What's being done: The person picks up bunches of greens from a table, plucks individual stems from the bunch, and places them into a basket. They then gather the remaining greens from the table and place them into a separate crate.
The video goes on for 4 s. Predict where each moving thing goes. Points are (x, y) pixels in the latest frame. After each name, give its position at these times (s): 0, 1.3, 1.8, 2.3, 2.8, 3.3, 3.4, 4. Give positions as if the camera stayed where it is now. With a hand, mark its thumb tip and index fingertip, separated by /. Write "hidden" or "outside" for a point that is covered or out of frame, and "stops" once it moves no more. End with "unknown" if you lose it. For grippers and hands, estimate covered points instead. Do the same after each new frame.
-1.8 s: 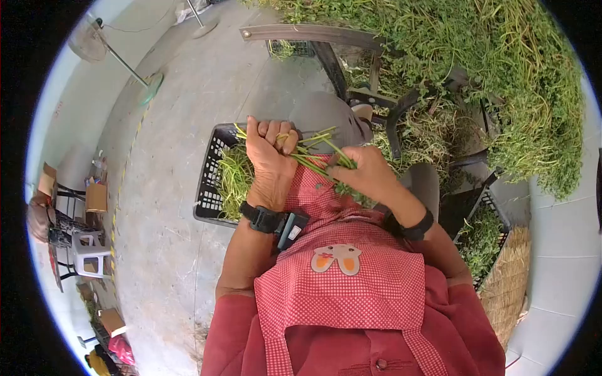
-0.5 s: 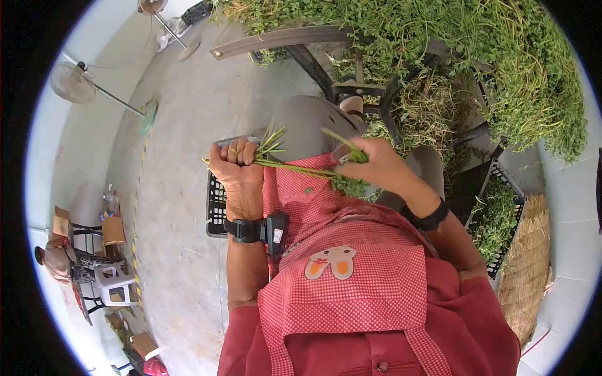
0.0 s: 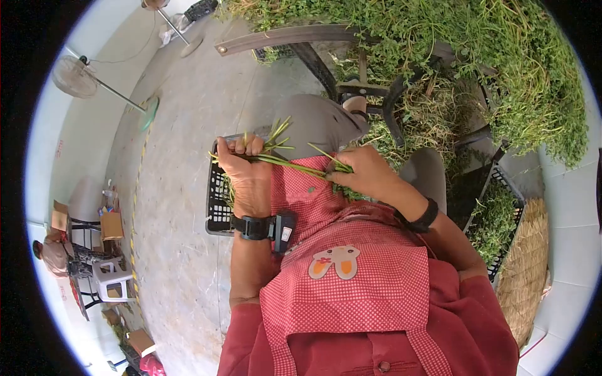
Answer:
bundle of thin green stems: (271, 156) (281, 149) (284, 154) (284, 156) (280, 154) stops
left hand: (215, 138)/(231, 149) (225, 130)/(246, 143) (227, 126)/(243, 143) (232, 122)/(243, 146) (228, 126)/(241, 149) (229, 126)/(241, 145) (229, 126)/(241, 145) (226, 131)/(239, 148)
right hand: (331, 177)/(339, 168) (343, 162)/(349, 158) (342, 168)/(358, 165) (348, 180)/(361, 174) (389, 143)/(396, 150) (339, 190)/(341, 184) (339, 191)/(339, 182) (352, 180)/(352, 176)

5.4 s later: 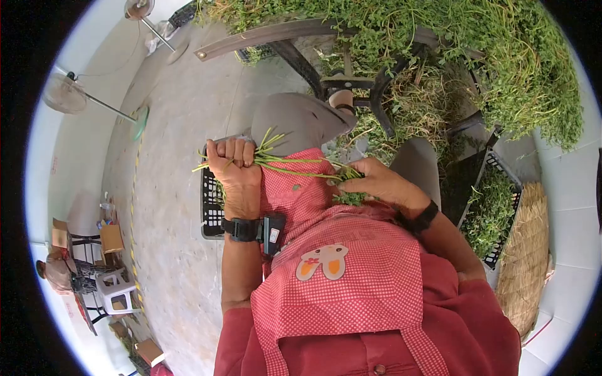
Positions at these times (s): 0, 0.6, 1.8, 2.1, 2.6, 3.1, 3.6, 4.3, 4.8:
bundle of thin green stems: (262, 158) (262, 162) (240, 158) (230, 155) (204, 163) (256, 146) (265, 140) (227, 139) hidden
left hand: (207, 138)/(222, 155) (211, 136)/(223, 156) (216, 132)/(218, 137) (182, 135)/(193, 147) (163, 142)/(181, 149) (209, 116)/(232, 124) (224, 113)/(251, 124) (193, 112)/(220, 122) (189, 156)/(170, 157)
right hand: (341, 185)/(339, 185) (363, 145)/(370, 145) (514, 200)/(510, 192) (490, 177)/(480, 173) (412, 164)/(421, 147) (303, 183)/(301, 160) (322, 145)/(326, 134) (345, 136)/(358, 128) (434, 80)/(435, 79)

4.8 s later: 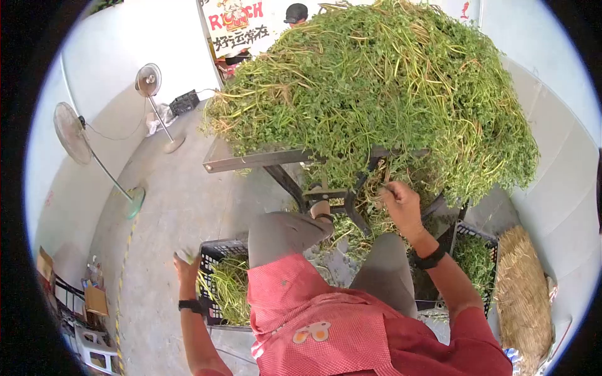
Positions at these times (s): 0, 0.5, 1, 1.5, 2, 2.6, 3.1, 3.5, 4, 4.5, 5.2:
single long green stem: hidden hidden hidden hidden hidden hidden hidden (334, 101) (384, 132) (385, 187) (302, 229)
large bunch of long leafy greens: hidden hidden (266, 75) (282, 81) (324, 88) (367, 103) (375, 101) stops
left hand: (193, 250)/(175, 247) (279, 236)/(266, 211) (273, 236)/(260, 212) (275, 239)/(261, 214) (277, 238)/(264, 212) (280, 238)/(267, 213) (280, 237)/(268, 212) (279, 238)/(266, 213) (281, 239)/(270, 215) (373, 237)/(378, 206) (296, 222)/(309, 220)
right hand: (382, 191)/(384, 189) (337, 98)/(345, 90) (289, 93)/(298, 75) (314, 98)/(321, 90) (366, 102)/(366, 90) (408, 124)/(408, 106) (358, 102)/(365, 104) (336, 111)/(350, 125) (400, 171)/(402, 185) (427, 232)/(433, 232) (346, 230)/(341, 218)

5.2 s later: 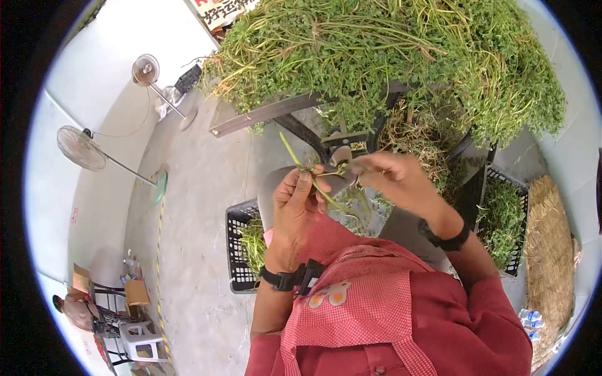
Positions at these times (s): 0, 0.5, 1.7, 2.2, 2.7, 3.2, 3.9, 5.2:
single long green stem: (312, 180) (336, 181) (330, 201) (331, 203) (316, 210) (326, 208) (318, 199) (312, 208)
left hand: (305, 173)/(320, 169) (339, 187)/(346, 177) (323, 186)/(329, 168) (323, 187)/(328, 169) (300, 193)/(309, 164) (294, 183)/(300, 163) (271, 179)/(274, 163) (302, 200)/(302, 189)
right hand: (363, 177)/(357, 163) (361, 176)/(358, 165) (352, 210)/(352, 216) (368, 190)/(363, 195) (361, 218)/(354, 226) (361, 229)/(351, 235) (362, 210)/(359, 220) (359, 210)/(355, 212)

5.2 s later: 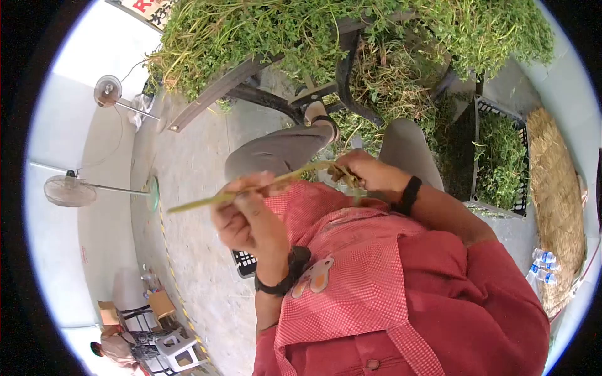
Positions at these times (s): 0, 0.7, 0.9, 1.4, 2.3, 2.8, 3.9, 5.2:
single long green stem: (273, 182) (260, 157) (260, 157) (255, 160) (272, 156) (199, 169) (275, 152) hidden
left hand: (243, 182)/(243, 169) (213, 168)/(219, 160) (211, 171)/(215, 163) (201, 173)/(204, 163) (242, 166)/(241, 160) (181, 184)/(185, 176) (231, 166)/(237, 158) (212, 194)/(204, 188)
right hand: (335, 170)/(331, 172) (320, 193)/(317, 199) (322, 186)/(321, 195) (336, 189)/(328, 183) (343, 137)/(345, 143) (397, 110)/(396, 117) (312, 210)/(306, 205) outside

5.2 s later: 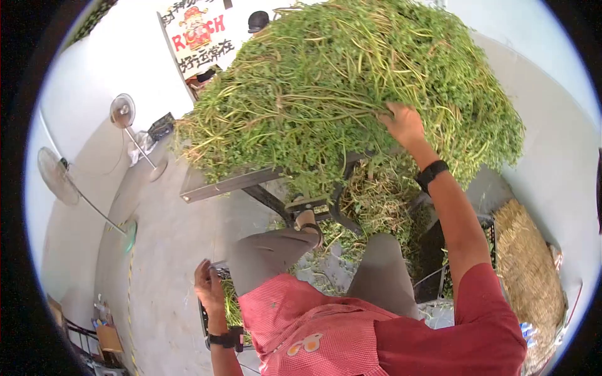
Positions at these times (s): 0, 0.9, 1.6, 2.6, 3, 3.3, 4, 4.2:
branched sprig of leafy greens: hidden hidden (279, 81) (411, 121) (433, 168) (397, 256) (345, 254) (340, 249)
left hand: (211, 271)/(204, 262) (235, 256)/(236, 248) (236, 256)/(236, 246) (254, 257)/(252, 244) (293, 257)/(294, 247) (310, 261)/(311, 250) (305, 255)/(319, 253) (315, 251)/(326, 249)
right hand: (383, 117)/(385, 106) (321, 99)/(331, 103) (290, 80)/(294, 86) (447, 90)/(441, 95) (475, 159)/(470, 156) (432, 224)/(426, 221) (359, 220)/(358, 226) (355, 214)/(354, 218)

